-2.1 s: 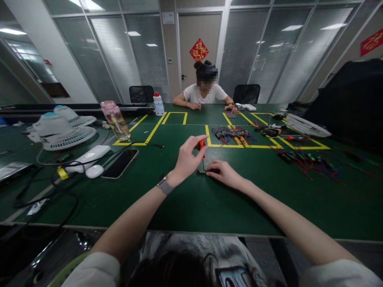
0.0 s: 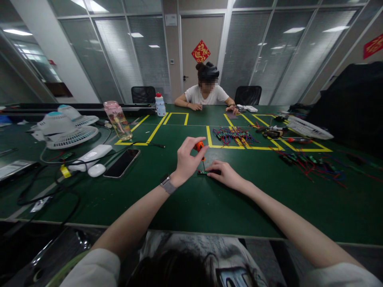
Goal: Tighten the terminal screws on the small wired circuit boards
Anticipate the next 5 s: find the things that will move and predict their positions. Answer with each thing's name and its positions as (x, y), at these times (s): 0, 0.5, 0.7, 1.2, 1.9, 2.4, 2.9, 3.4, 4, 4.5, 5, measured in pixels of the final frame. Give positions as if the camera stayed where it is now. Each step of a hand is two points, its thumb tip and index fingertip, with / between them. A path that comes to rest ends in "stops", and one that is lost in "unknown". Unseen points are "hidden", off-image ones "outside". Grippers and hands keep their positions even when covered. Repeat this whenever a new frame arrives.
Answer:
left hand: (206, 147)/(206, 140) (207, 147)/(207, 142) (200, 144)/(207, 136) (207, 148)/(215, 133) (208, 149)/(210, 138) (210, 150)/(213, 139) (211, 151)/(211, 141) (206, 148)/(208, 134) (210, 150)/(211, 139) (209, 148)/(213, 140) (213, 151)/(213, 144)

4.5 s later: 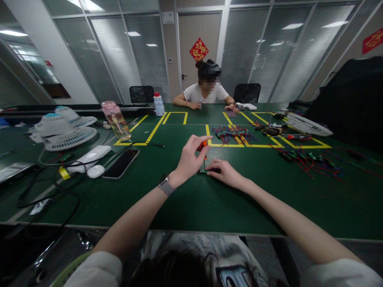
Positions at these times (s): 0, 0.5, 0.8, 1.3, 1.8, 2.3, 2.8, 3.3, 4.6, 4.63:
left hand: (208, 146)/(212, 138) (213, 150)/(212, 142) (208, 146)/(213, 136) (205, 145)/(208, 134) (207, 144)/(210, 137) (210, 148)/(211, 141) (211, 149)/(213, 141) (205, 146)/(208, 131) (209, 149)/(209, 138) (208, 148)/(209, 137)

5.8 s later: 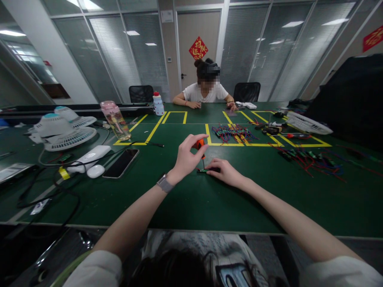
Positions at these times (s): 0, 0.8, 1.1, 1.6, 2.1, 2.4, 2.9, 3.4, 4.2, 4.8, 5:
left hand: (207, 146)/(209, 137) (202, 143)/(205, 133) (200, 142)/(206, 133) (204, 145)/(207, 129) (206, 145)/(206, 136) (203, 143)/(205, 131) (205, 144)/(206, 131) (205, 144)/(206, 136) (202, 144)/(206, 131) (205, 143)/(207, 133) (205, 143)/(206, 135)

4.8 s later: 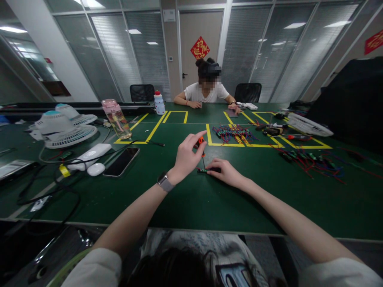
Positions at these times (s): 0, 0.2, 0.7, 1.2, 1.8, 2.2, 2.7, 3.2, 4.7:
left hand: (205, 143)/(208, 133) (205, 143)/(207, 135) (205, 143)/(210, 133) (209, 145)/(217, 138) (208, 145)/(211, 134) (214, 151)/(213, 142) (211, 147)/(212, 137) (208, 146)/(214, 141) (206, 143)/(210, 136)

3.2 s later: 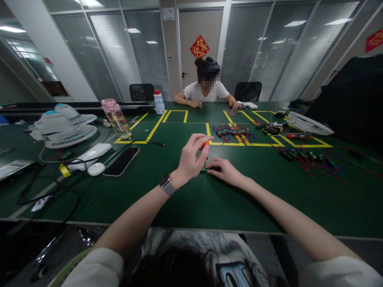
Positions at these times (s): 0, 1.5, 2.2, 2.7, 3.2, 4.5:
left hand: (208, 145)/(214, 140) (206, 143)/(210, 135) (204, 142)/(208, 134) (204, 142)/(209, 133) (208, 145)/(212, 136) (205, 142)/(208, 136)

